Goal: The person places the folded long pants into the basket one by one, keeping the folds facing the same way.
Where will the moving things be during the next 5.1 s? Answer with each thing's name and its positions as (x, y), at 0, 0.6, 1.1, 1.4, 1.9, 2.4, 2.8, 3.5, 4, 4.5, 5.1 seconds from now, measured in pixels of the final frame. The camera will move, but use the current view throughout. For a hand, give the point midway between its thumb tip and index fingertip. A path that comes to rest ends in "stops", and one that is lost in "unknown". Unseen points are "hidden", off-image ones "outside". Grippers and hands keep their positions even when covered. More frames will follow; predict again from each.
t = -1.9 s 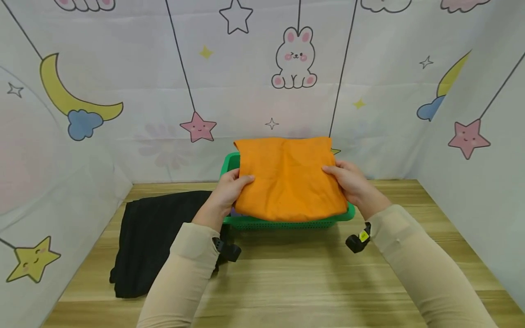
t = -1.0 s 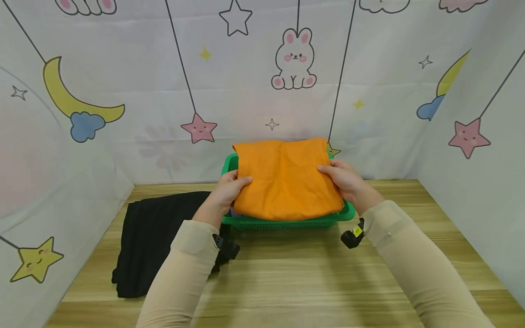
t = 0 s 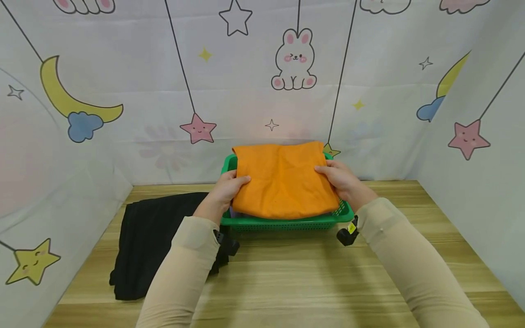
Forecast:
left hand: (246, 174) (246, 173) (246, 175) (246, 176) (245, 177) (246, 179) (246, 180) (248, 185) stops
right hand: (308, 165) (307, 165) (308, 166) (308, 167) (308, 169) (308, 171) (309, 172) (309, 172) (300, 187) (300, 191) (299, 192)

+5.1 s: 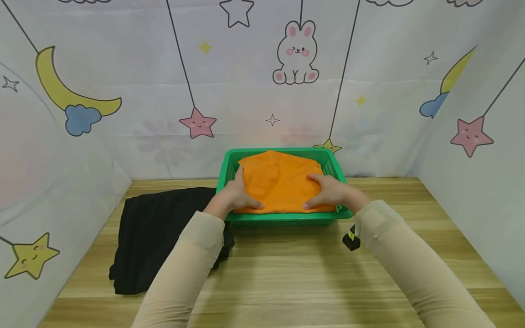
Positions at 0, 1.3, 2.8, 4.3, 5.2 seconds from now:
left hand: (247, 183) (256, 195) (254, 205) (254, 202) (256, 183)

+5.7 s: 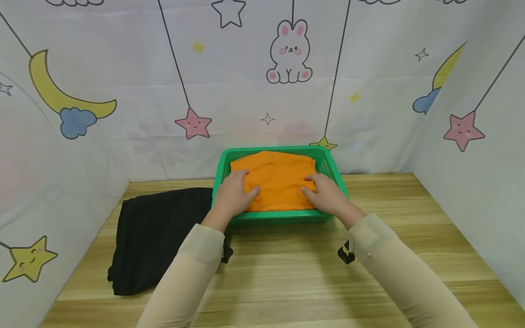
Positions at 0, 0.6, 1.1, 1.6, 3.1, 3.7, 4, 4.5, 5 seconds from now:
left hand: (250, 179) (246, 174) (242, 176) (241, 176) (211, 186) (198, 190) (192, 191) (188, 193) (183, 195)
right hand: (297, 183) (296, 182) (294, 182) (293, 180) (282, 190) (278, 191) (277, 192) (275, 194) (269, 195)

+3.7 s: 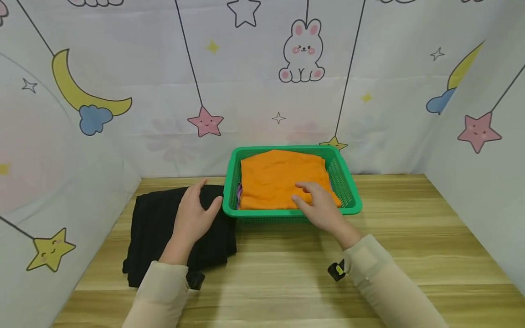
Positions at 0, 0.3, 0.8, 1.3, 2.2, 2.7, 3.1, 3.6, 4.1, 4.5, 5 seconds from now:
left hand: (210, 187) (204, 188) (201, 190) (196, 192) (183, 195) (174, 196) unknown
right hand: (288, 190) (288, 191) (286, 192) (280, 194) (266, 199) (264, 201) (262, 203) (254, 206) (248, 209) (243, 210) (237, 213)

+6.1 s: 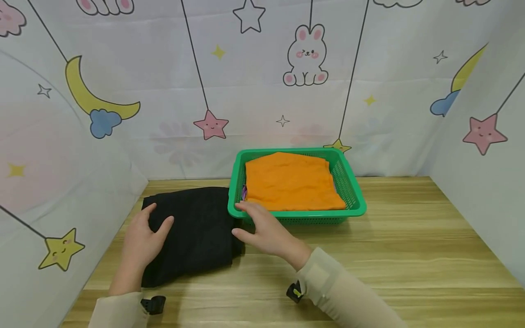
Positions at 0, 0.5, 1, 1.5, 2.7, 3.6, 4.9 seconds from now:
right hand: (231, 216) (224, 221) (218, 226) (218, 231) (223, 233) (227, 228) (220, 226)

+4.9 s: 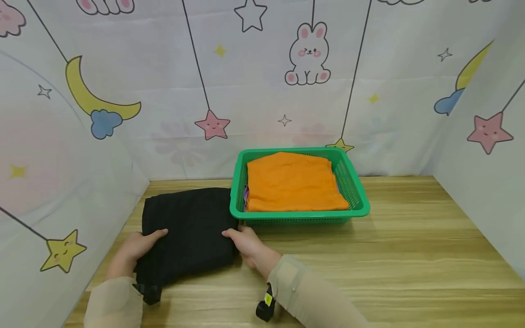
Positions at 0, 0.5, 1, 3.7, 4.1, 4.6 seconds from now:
folded black pants: (189, 234) (189, 236) (188, 239) (173, 252) (168, 252) (163, 251)
right hand: (222, 226) (219, 229) (221, 228) (204, 232) (201, 231) (198, 230)

